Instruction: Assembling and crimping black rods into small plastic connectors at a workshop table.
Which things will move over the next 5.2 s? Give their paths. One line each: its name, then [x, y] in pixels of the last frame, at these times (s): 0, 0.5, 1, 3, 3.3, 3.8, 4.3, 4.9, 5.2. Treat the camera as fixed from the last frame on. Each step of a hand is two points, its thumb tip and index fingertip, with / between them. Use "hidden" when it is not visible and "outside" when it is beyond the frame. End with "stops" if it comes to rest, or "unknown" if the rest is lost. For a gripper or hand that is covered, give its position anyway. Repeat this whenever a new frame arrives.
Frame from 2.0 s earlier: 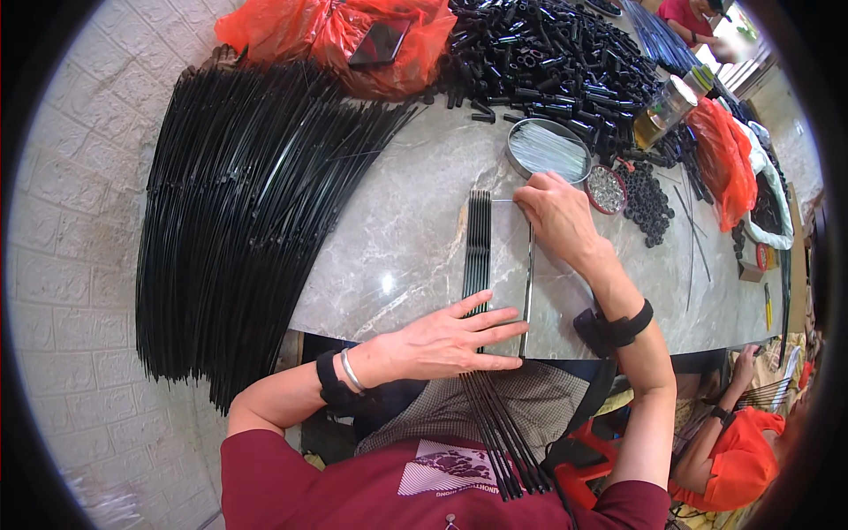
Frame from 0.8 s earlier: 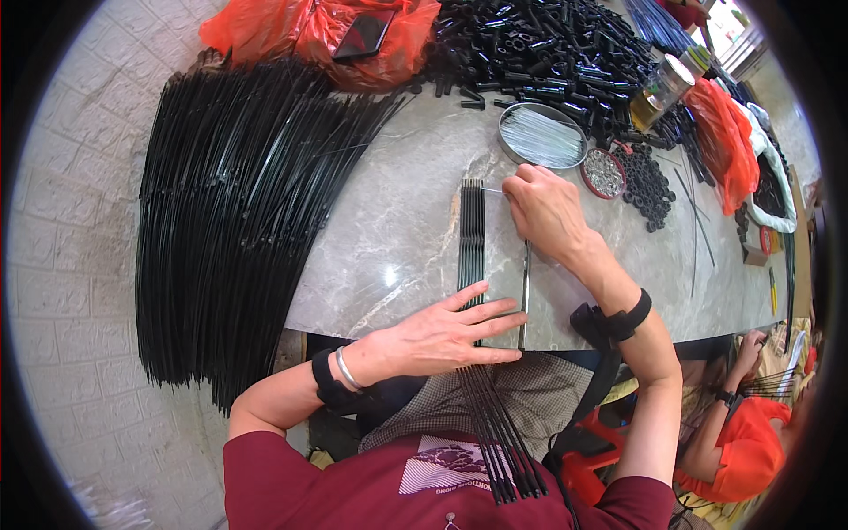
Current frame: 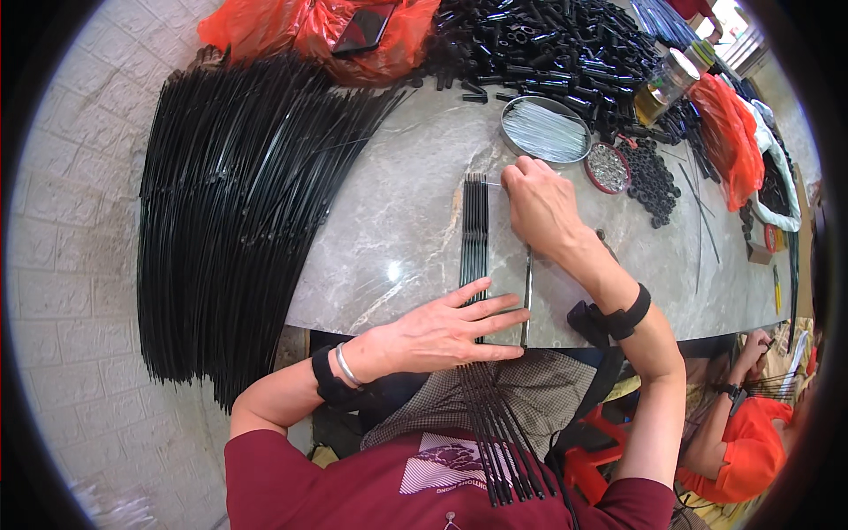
thin silver wire: [492, 183] [485, 183] [485, 181] [480, 181] [479, 182] [473, 180] [471, 181] [480, 182] [481, 181]

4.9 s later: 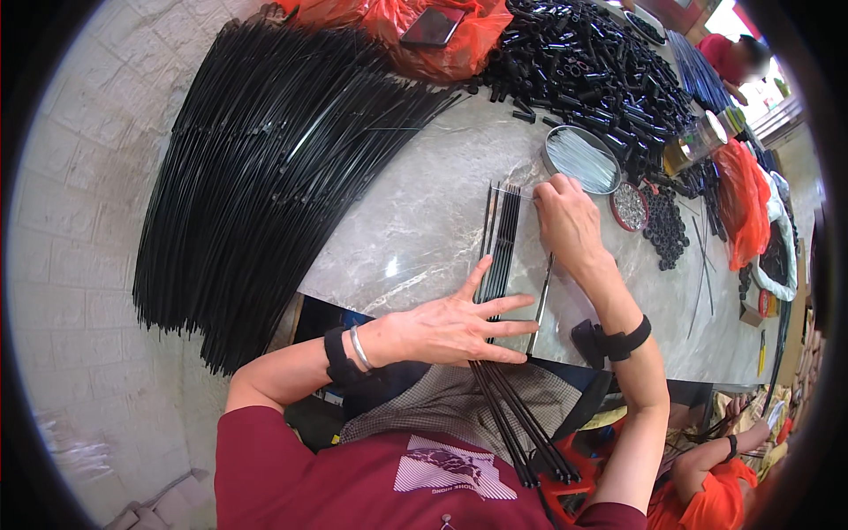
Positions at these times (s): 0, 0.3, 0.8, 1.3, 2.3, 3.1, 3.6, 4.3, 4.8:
thin silver wire: hidden hidden hidden hidden hidden hidden [575, 175] [555, 198] [554, 197]
right hand: [548, 207]/[543, 196] [545, 204]/[545, 198] [542, 204]/[539, 196] [543, 203]/[537, 196] [585, 174]/[580, 167] [576, 171]/[576, 169] [576, 165]/[577, 164] [564, 198]/[558, 191] [562, 200]/[553, 189]

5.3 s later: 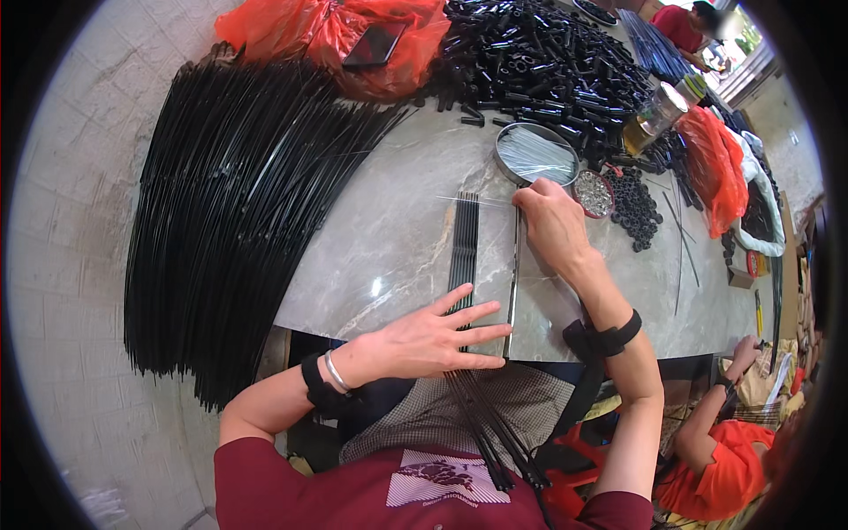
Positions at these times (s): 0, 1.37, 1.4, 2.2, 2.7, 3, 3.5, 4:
thin silver wire: [498, 200] [487, 197] [487, 198] [480, 196] [475, 195] [475, 196] [484, 196] [470, 196]
right hand: [527, 205]/[521, 202] [517, 207]/[513, 203] [518, 207]/[514, 203] [508, 205]/[505, 199] [501, 203]/[497, 198] [499, 196]/[494, 192] [511, 196]/[506, 188] [496, 199]/[492, 196]

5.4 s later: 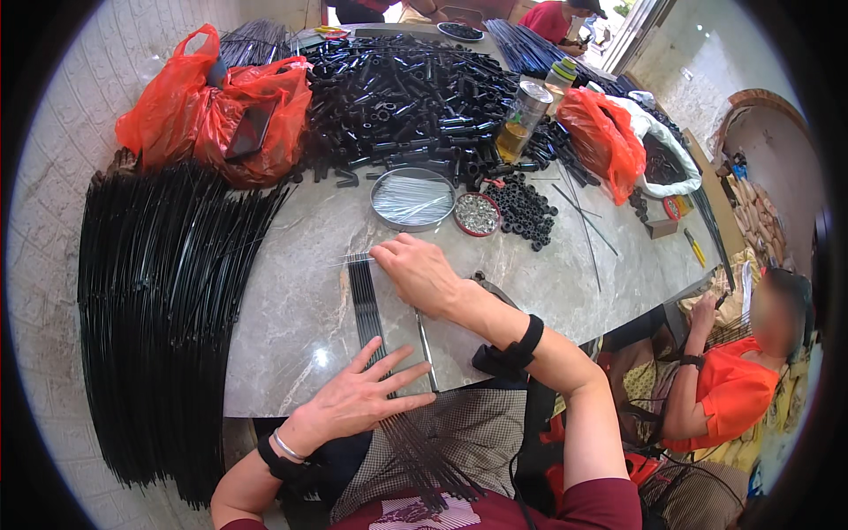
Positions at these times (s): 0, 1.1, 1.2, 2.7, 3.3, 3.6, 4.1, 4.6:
bundle of black umbrella ribs: hidden [381, 374] [379, 376] [382, 373] [387, 402] [392, 410] [385, 414] [379, 412]
thin silver wire: [355, 262] [355, 262] [355, 262] [361, 278] [359, 295] [364, 294] [356, 267] [356, 267]
thin silver wire: [360, 256] [354, 252] [352, 252] [361, 269] [358, 286] [364, 287] [356, 262] [356, 262]
right hand: [397, 271]/[380, 253] [384, 266]/[375, 258] [381, 265]/[372, 257] [405, 458]/[381, 449] [402, 474]/[384, 465] [402, 484]/[377, 469] [435, 199]/[430, 189] [421, 196]/[421, 195]

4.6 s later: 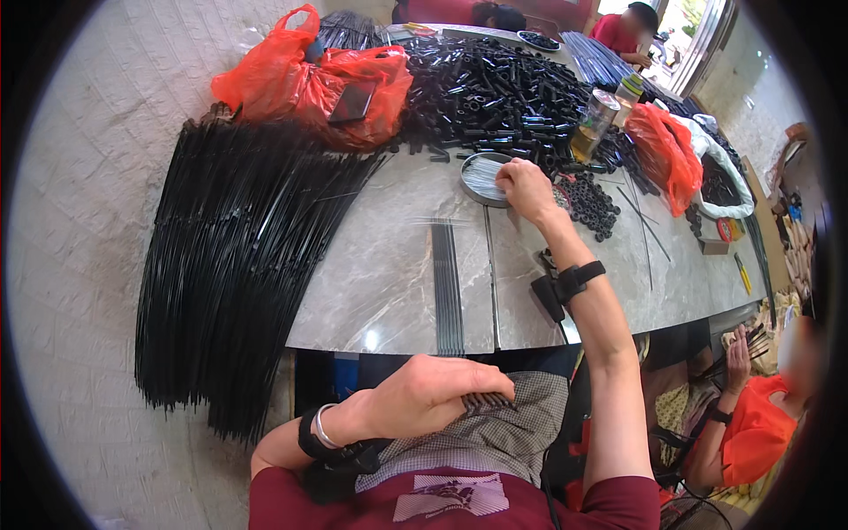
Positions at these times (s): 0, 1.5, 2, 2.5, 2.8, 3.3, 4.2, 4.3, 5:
bundle of black umbrella ribs: [450, 342] [458, 331] [459, 336] [458, 334] [456, 333] [456, 334] [453, 338] [454, 337] [460, 327]
thin silver wire: [498, 180] [527, 353] [527, 360] [518, 356] [509, 360] [506, 360] [491, 370] [491, 368] [482, 396]
left hand: [478, 399]/[508, 387] [490, 356]/[509, 351] [494, 360]/[514, 351] [494, 361]/[515, 349] [493, 362]/[514, 347] [493, 367]/[516, 337] [491, 369]/[515, 351] [491, 369]/[515, 351] [473, 363]/[478, 344]
right hand: [503, 179]/[502, 179] [570, 370]/[561, 358] [560, 374]/[553, 363] [555, 366]/[545, 359] [552, 363]/[540, 360] [540, 365]/[533, 359] [524, 374]/[508, 365] [521, 375]/[505, 365] [486, 423]/[479, 388]

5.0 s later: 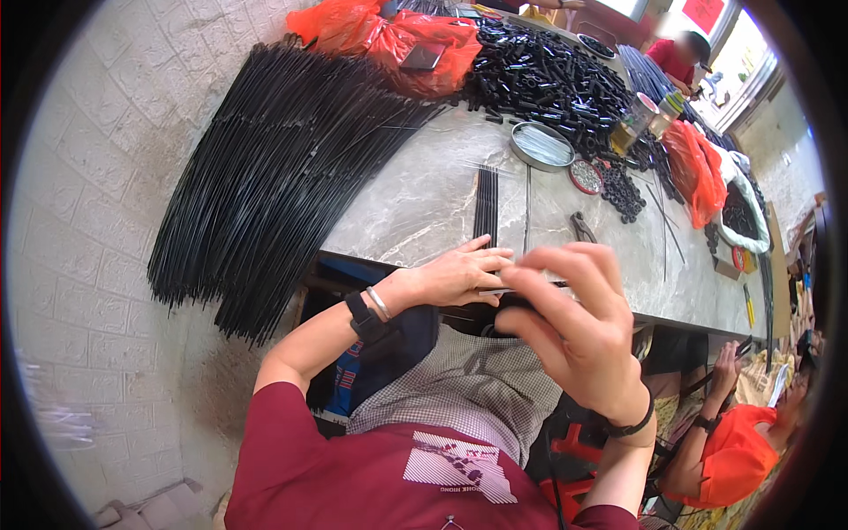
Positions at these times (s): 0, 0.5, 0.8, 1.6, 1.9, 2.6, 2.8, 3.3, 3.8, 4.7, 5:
bundle of black umbrella ribs: [488, 268] [525, 330] [544, 331] [555, 398] [452, 364] [518, 283] [523, 292] [523, 294] [508, 290] [500, 332] [502, 336]
thin silver wire: [488, 172] [487, 206] [492, 222] hidden hidden hidden hidden [534, 258] [501, 262] [497, 259] [504, 269]
thin silver wire: [489, 168] [487, 202] [492, 217] hidden hidden hidden hidden [535, 253] [502, 256] [497, 252] [504, 264]
thin silver wire: [522, 286] [591, 481] [668, 473] [650, 495] hidden hidden hidden hidden hidden [569, 271] hidden
left hand: [493, 304]/[501, 288] [529, 336]/[541, 332] [541, 352]/[555, 308] [491, 303]/[505, 306] [225, 318]/[297, 337] [598, 202]/[566, 205] [559, 267]/[558, 239] [537, 268]/[522, 214] [522, 271]/[526, 284] [519, 262]/[523, 283] [525, 271]/[527, 293]
right hand: [518, 322]/[523, 271] [526, 323]/[536, 259] [509, 325]/[512, 279] [556, 440]/[547, 407] [466, 418]/[447, 387] [488, 301]/[490, 291] [489, 324]/[486, 326] [483, 341]/[478, 338] [522, 326]/[521, 321] [529, 285]/[551, 240] [535, 281]/[535, 268]

